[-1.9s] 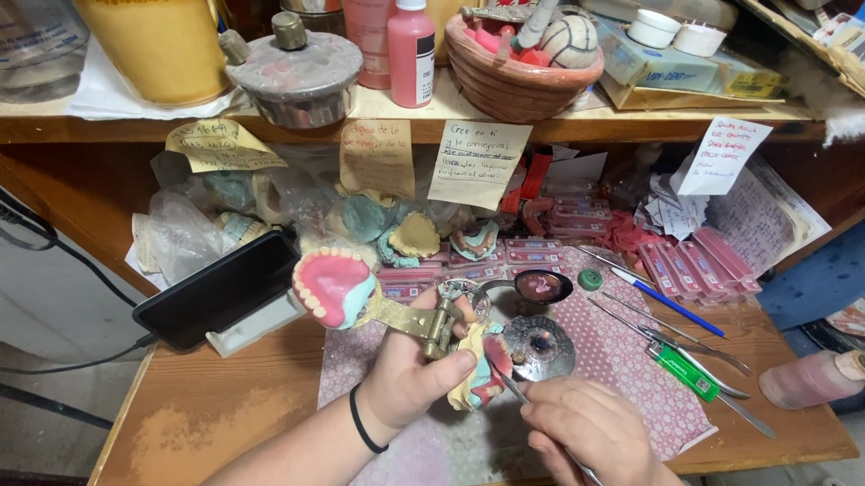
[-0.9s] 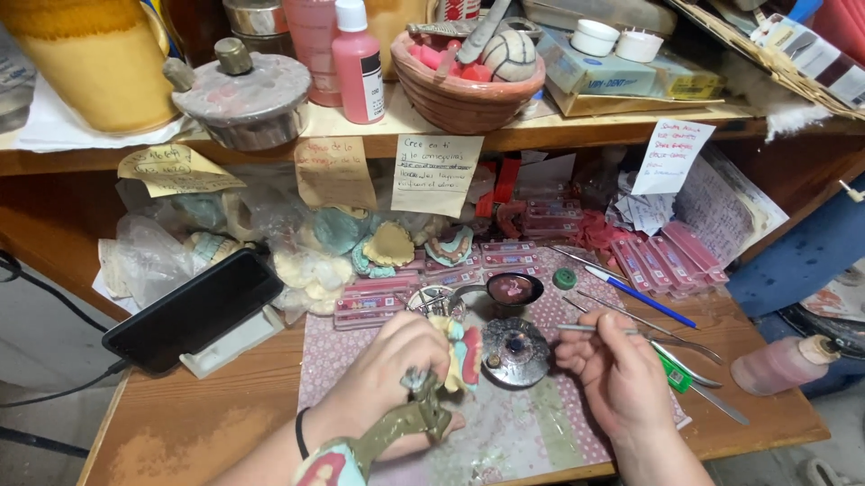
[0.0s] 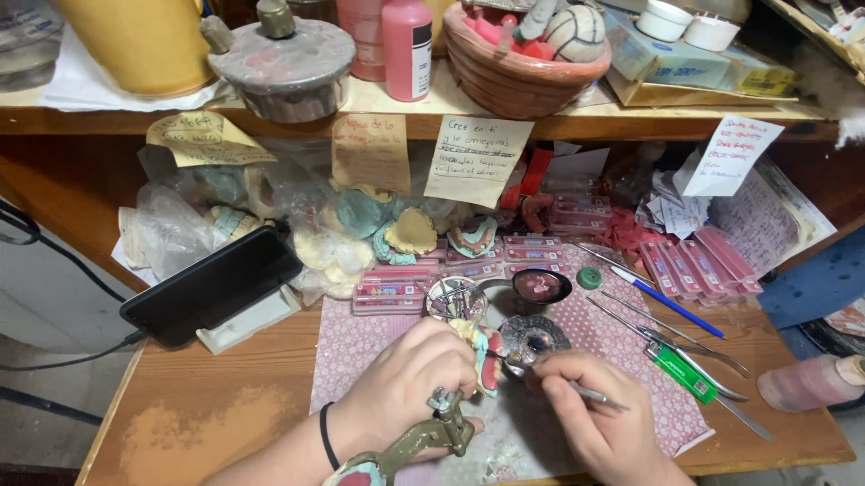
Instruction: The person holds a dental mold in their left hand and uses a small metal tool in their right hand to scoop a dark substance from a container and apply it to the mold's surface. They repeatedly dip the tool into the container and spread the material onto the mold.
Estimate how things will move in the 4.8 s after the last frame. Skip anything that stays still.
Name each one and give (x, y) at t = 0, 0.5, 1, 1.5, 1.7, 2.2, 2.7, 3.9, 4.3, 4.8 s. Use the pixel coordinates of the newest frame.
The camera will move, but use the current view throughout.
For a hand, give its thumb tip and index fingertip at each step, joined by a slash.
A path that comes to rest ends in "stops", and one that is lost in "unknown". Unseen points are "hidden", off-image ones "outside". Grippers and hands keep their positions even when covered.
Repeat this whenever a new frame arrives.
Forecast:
metal wax spatula: (562, 381) (652, 351) (620, 307) (563, 356) (557, 374) (634, 343) (618, 308) (590, 375) (618, 307) (562, 358)
left hand: (465, 377)/(467, 389) (474, 381)/(469, 384) (461, 369)/(462, 373) (469, 382)/(460, 378) (466, 381)/(465, 379) (463, 373)/(461, 377) (460, 371)/(461, 375) (461, 370)/(459, 380) (469, 401)/(456, 375) (474, 382)/(457, 376)
right hand: (553, 381)/(538, 374) (627, 324)/(607, 330) (633, 297)/(612, 297) (560, 355)/(542, 349) (547, 375)/(533, 367) (615, 319)/(594, 325) (631, 298)/(613, 298) (578, 373)/(560, 361) (632, 297)/(614, 300) (566, 360)/(548, 353)

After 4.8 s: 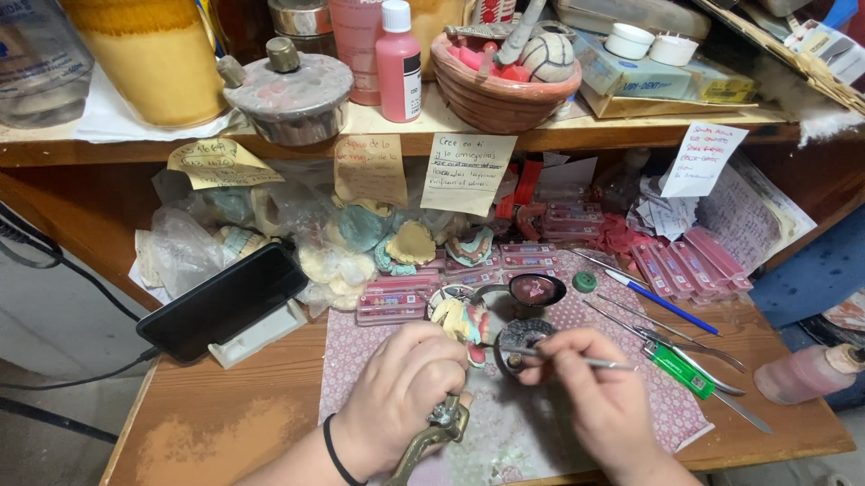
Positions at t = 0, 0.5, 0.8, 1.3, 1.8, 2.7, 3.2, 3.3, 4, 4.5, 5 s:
dental mold on brass articulator: (446, 402) (444, 404) (442, 402) (447, 394) (445, 387) (435, 384) (439, 390) stops
metal wax spatula: (557, 356) (534, 407) (594, 403) (607, 351) (608, 353) (613, 306) (615, 326) (595, 342) (577, 367) (581, 370) (585, 364)
left hand: (472, 381)/(456, 376) (471, 389)/(454, 380) (471, 380)/(453, 374) (472, 389)/(456, 374) (471, 382)/(449, 370) (455, 383)/(443, 370) (457, 388)/(446, 377) (457, 388)/(448, 379) (454, 394)/(448, 377) (456, 396)/(447, 381) (463, 398)/(447, 379)
right hand: (561, 358)/(543, 353) (530, 415)/(518, 400) (580, 399)/(552, 380) (613, 340)/(598, 344) (612, 340)/(597, 347) (619, 294)/(605, 299) (637, 317)/(613, 321) (623, 334)/(601, 337) (587, 368)/(568, 361) (596, 370)/(573, 364) (600, 364)/(579, 356)

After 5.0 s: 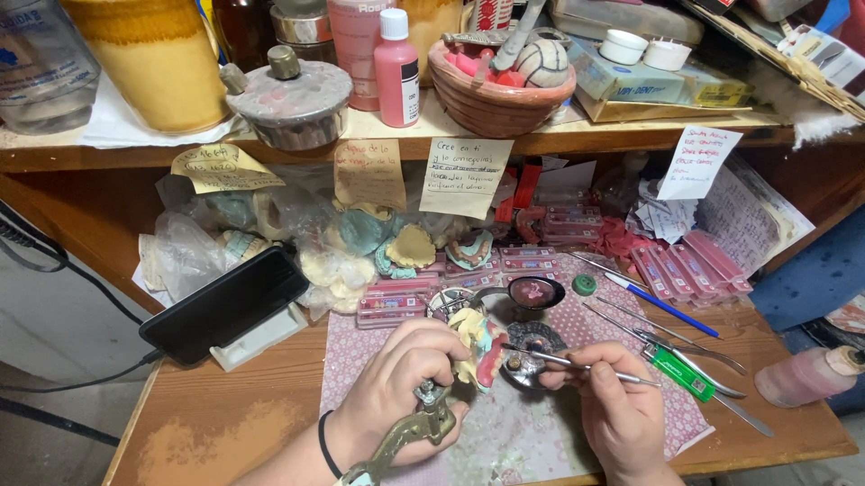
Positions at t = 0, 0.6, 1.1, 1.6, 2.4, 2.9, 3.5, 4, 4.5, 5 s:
dental mold on brass articulator: (434, 394) (430, 386) (428, 382) stops
metal wax spatula: (581, 366) (622, 320) (594, 356) (621, 349) (599, 361) stops
round metal alcohol burner: (532, 352) (532, 352) (533, 356) (525, 330) stops
left hand: (460, 400)/(443, 381) (457, 392)/(442, 370) (461, 391)/(443, 364) (463, 387)/(444, 365) (464, 387)/(445, 365) (461, 381)/(443, 366) (460, 382)/(442, 374) (459, 381)/(443, 374) (462, 383)/(446, 363) (458, 383)/(443, 365)
right hand: (597, 367)/(577, 359) (626, 313)/(610, 313) (529, 401)/(573, 386) (573, 391)/(576, 347) (606, 379)/(593, 350) (629, 353)/(635, 355) (652, 258)/(657, 266) (637, 272)/(625, 270) (598, 265)/(592, 257) (630, 225)/(624, 215)

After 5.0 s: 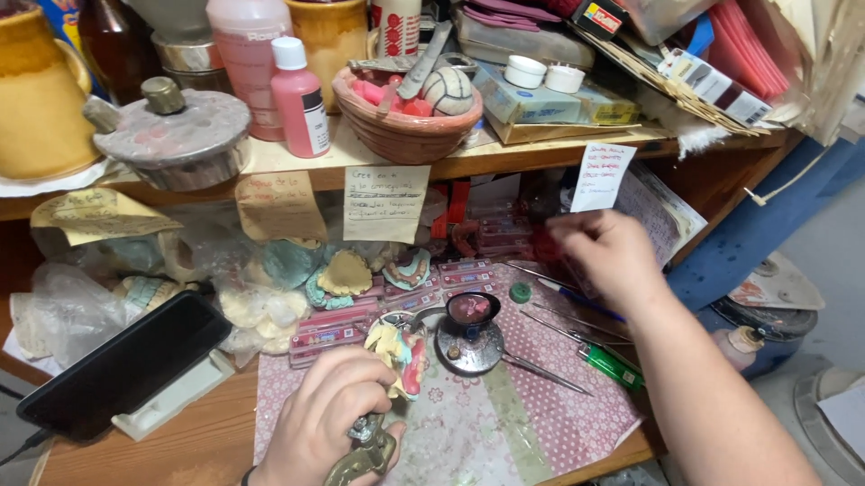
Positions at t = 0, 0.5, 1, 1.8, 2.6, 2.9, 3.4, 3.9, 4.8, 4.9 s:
right hand: (557, 234)/(550, 225) (575, 270)/(578, 271) (571, 270)/(558, 272) (553, 260)/(549, 257) (575, 242)/(561, 240) (571, 269)/(561, 271) (558, 262)/(567, 265) (468, 295)/(463, 296) (573, 374)/(549, 365) (579, 366)/(560, 353)

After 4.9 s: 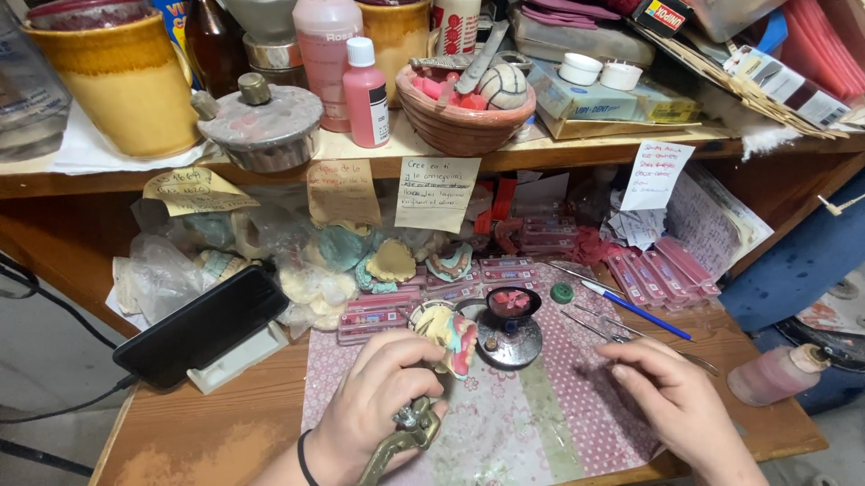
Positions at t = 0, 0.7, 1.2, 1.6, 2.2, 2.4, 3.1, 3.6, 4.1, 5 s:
metal wax spatula: (592, 377) (612, 338) (606, 333) (583, 342) (543, 367) (542, 370) (595, 330) (581, 338) (528, 371) (530, 376)
left hand: (443, 401)/(436, 388) (437, 396)/(437, 398) (439, 398)/(438, 388) (427, 402)/(425, 385) (434, 411)/(427, 388) (436, 391)/(425, 386) (430, 403)/(424, 384) (425, 407)/(427, 382) stops
right hand: (619, 368)/(599, 354) (616, 331)/(591, 324) (602, 321)/(583, 321) (606, 339)/(584, 337) (567, 373)/(550, 364) (563, 376)/(546, 368) (605, 321)/(587, 321) (601, 335)/(582, 332) (545, 377)/(528, 370) (549, 383)/(534, 375)

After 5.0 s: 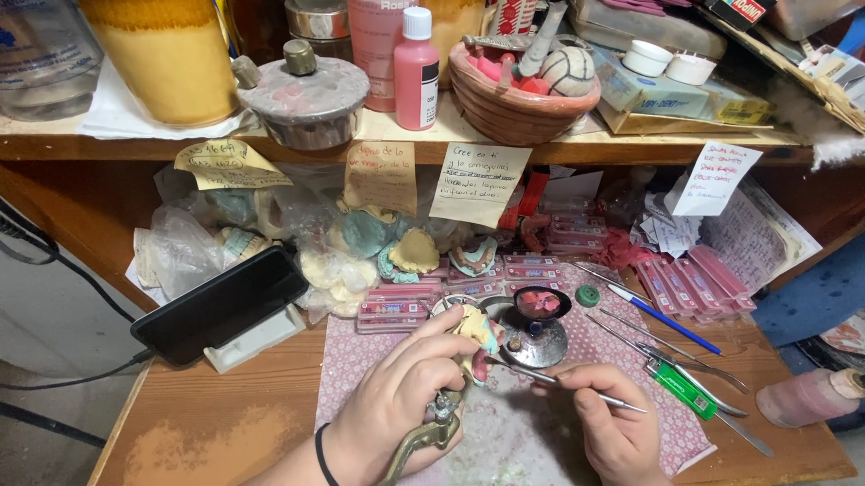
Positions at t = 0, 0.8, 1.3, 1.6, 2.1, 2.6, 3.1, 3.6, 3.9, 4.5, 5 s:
metal wax spatula: (568, 385) (570, 392) (635, 340) (633, 342) (560, 387) (564, 390) (570, 396) (569, 390) (566, 386) (563, 386) (552, 395)
right hand: (581, 392)/(563, 382) (585, 404)/(567, 392) (635, 327)/(615, 327) (632, 328)/(612, 327) (569, 393)/(546, 385) (569, 397)/(551, 384) (576, 403)/(558, 392) (577, 398)/(559, 383) (569, 394)/(551, 380) (564, 395)/(547, 376) (548, 406)/(533, 389)

